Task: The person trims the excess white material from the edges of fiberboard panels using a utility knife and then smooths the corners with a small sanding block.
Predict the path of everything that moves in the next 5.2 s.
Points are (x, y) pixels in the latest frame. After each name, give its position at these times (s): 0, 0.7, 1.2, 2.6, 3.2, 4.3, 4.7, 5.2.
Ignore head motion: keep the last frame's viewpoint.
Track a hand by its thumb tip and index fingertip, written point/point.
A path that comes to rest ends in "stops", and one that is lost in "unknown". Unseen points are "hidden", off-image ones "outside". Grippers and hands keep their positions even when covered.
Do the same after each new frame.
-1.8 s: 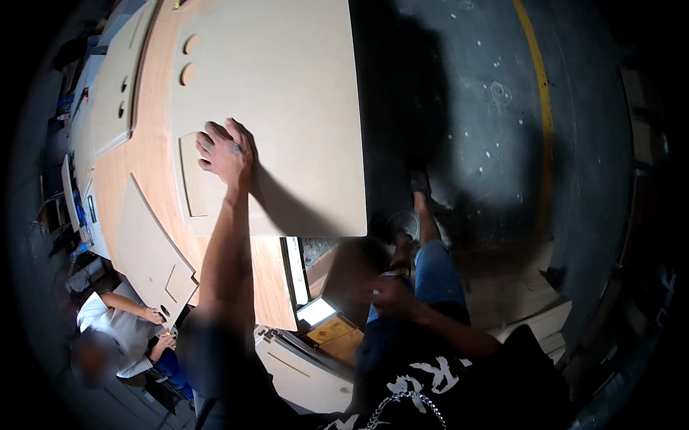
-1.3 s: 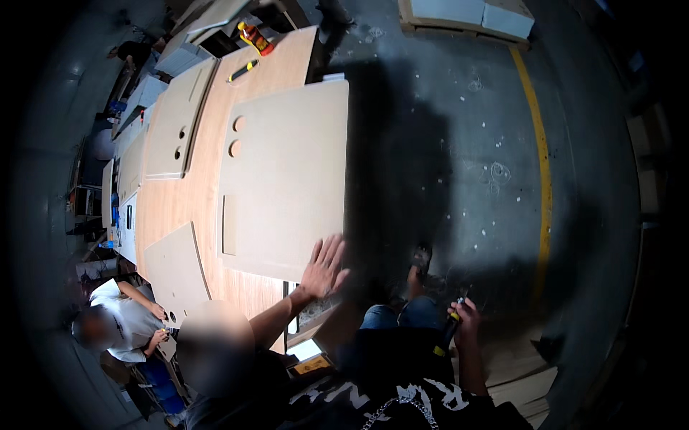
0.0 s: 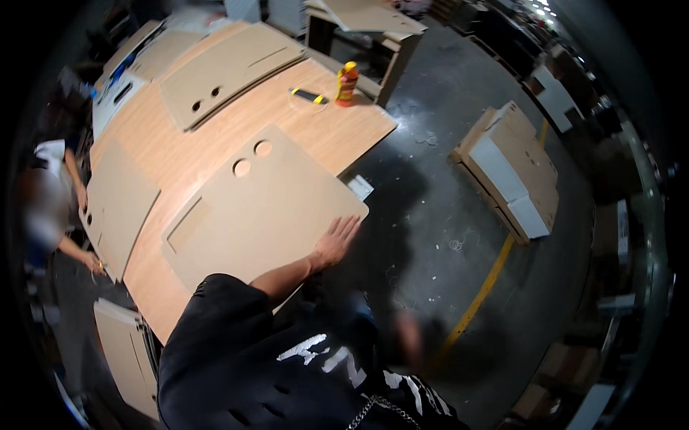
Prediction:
fiberboard panel with two round holes: (264, 215) (259, 231) (261, 241) stops
yellow and black utility knife: hidden (385, 239) (383, 277) (296, 372) (360, 290) (363, 296) (334, 318) (276, 359)
left hand: (346, 246)/(357, 224) (297, 315)/(300, 317) (217, 340)/(227, 337) (268, 226)/(263, 206) (251, 225)/(245, 206) (257, 225)/(250, 204) stops
right hand: (403, 321)/(399, 315) (374, 221)/(371, 222) (384, 256)/(383, 259) (309, 360)/(303, 359) (368, 273)/(371, 265) (357, 284)/(355, 272) (327, 306)/(327, 295) (261, 352)/(259, 340)

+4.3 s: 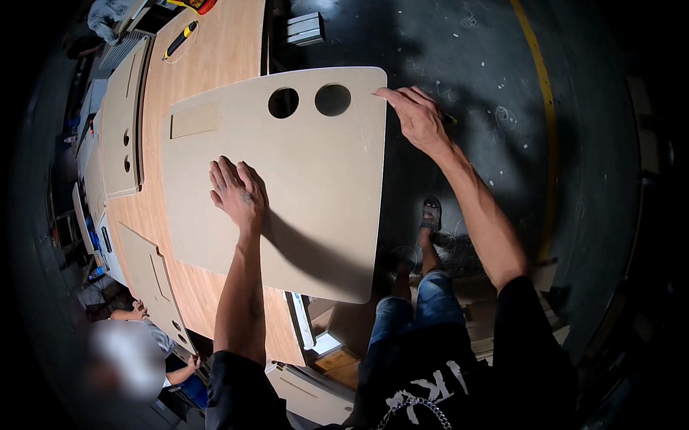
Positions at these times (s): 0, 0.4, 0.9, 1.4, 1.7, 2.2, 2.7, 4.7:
fiberboard panel with two round holes: (278, 177) (275, 178) (274, 177) (273, 175) (270, 180) (275, 175) (278, 174) (271, 194)
yellow and black utility knife: (422, 110) (417, 168) (403, 278) (408, 165) (393, 85) (398, 115) (394, 256) (455, 316)
left hand: (243, 167)/(221, 160) (243, 165)/(222, 157) (244, 162)/(222, 154) (241, 163)/(220, 156) (240, 167)/(219, 160) (241, 166)/(219, 159) (245, 164)/(221, 153) (373, 260)/(365, 231)
right hand: (401, 104)/(382, 90) (395, 161)/(379, 148) (381, 285)/(365, 276) (405, 159)/(403, 143) (388, 78)/(387, 65) (387, 110)/(387, 98) (386, 249)/(376, 239) (472, 289)/(475, 275)

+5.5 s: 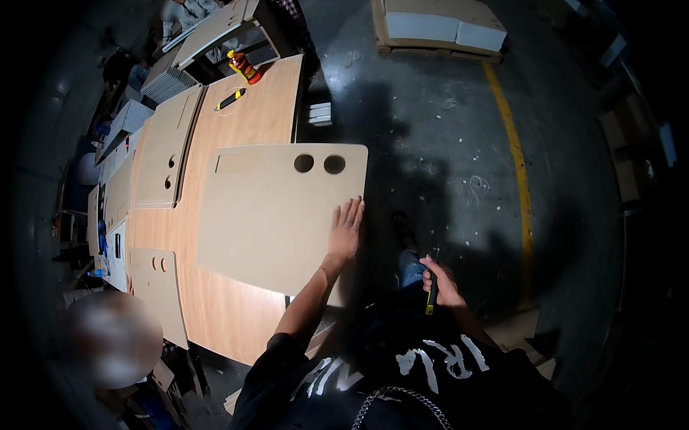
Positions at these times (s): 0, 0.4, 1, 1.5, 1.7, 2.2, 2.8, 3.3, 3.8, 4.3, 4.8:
fiberboard panel with two round holes: (282, 215) (275, 214) (281, 220) (281, 233) (288, 212) (276, 226) (271, 229) (264, 238) (263, 232) stops
yellow and black utility knife: (433, 290) (437, 220) (396, 161) (401, 165) (402, 151) (395, 192) (377, 308) (371, 246) (319, 147) (314, 146) (315, 154)
left hand: (358, 227)/(360, 203) (360, 189)/(355, 169) (351, 310)/(352, 303) (351, 312)/(348, 302) (346, 298)/(344, 288) (298, 311)/(295, 311) (244, 309)/(233, 318) (261, 208)/(243, 202) unknown
right hand: (428, 259)/(422, 262) (426, 190)/(417, 196) (370, 147)/(371, 151) (371, 153)/(373, 155) (378, 146)/(382, 149) (397, 192)/(398, 190) (359, 298)/(360, 302) (367, 218)/(359, 225) (313, 147)/(313, 138) (310, 145)/(307, 137) (310, 152)/(304, 145)

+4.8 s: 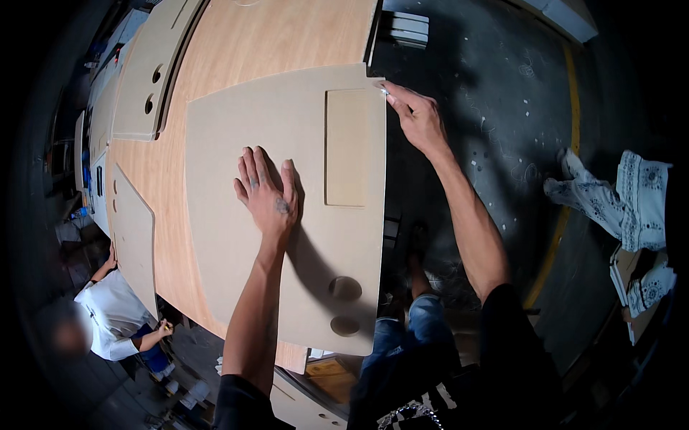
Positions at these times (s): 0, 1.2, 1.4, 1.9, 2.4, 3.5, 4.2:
fiberboard panel with two round holes: (289, 204) (308, 214) (308, 218) (302, 229) (304, 222) hidden (297, 239)
yellow and black utility knife: (398, 103) (431, 154) (426, 167) (396, 327) (410, 316) (458, 154) (393, 356)
left hand: (286, 166)/(255, 150) (309, 174)/(275, 151) (311, 171)/(275, 148) (313, 168)/(278, 140) (309, 173)/(274, 148) unknown
right hand: (390, 97)/(382, 82) (428, 147)/(426, 131) (420, 162)/(417, 147) (380, 331)/(369, 326) (403, 311)/(390, 304) (432, 137)/(413, 121) (368, 363)/(353, 356)

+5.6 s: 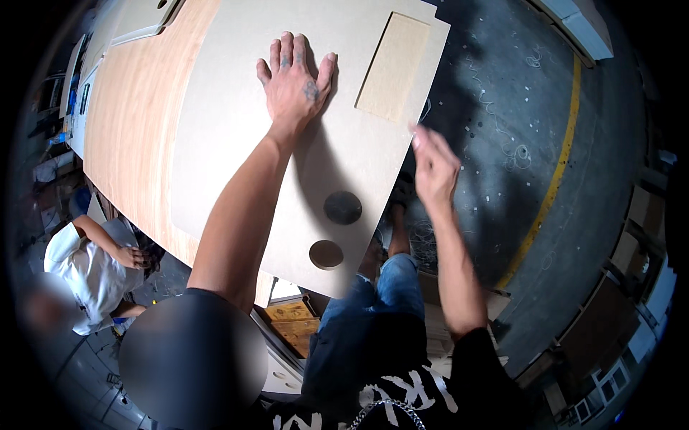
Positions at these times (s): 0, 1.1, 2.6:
fiberboard panel with two round holes: (301, 129) (282, 128) (285, 118)
yellow and black utility knife: (428, 150) (462, 296) (537, 79)
left hand: (333, 60)/(296, 37) (382, 239)/(388, 207) (441, 63)/(435, 30)
right hand: (418, 141)/(414, 126) (471, 281)/(470, 271) (531, 93)/(522, 71)

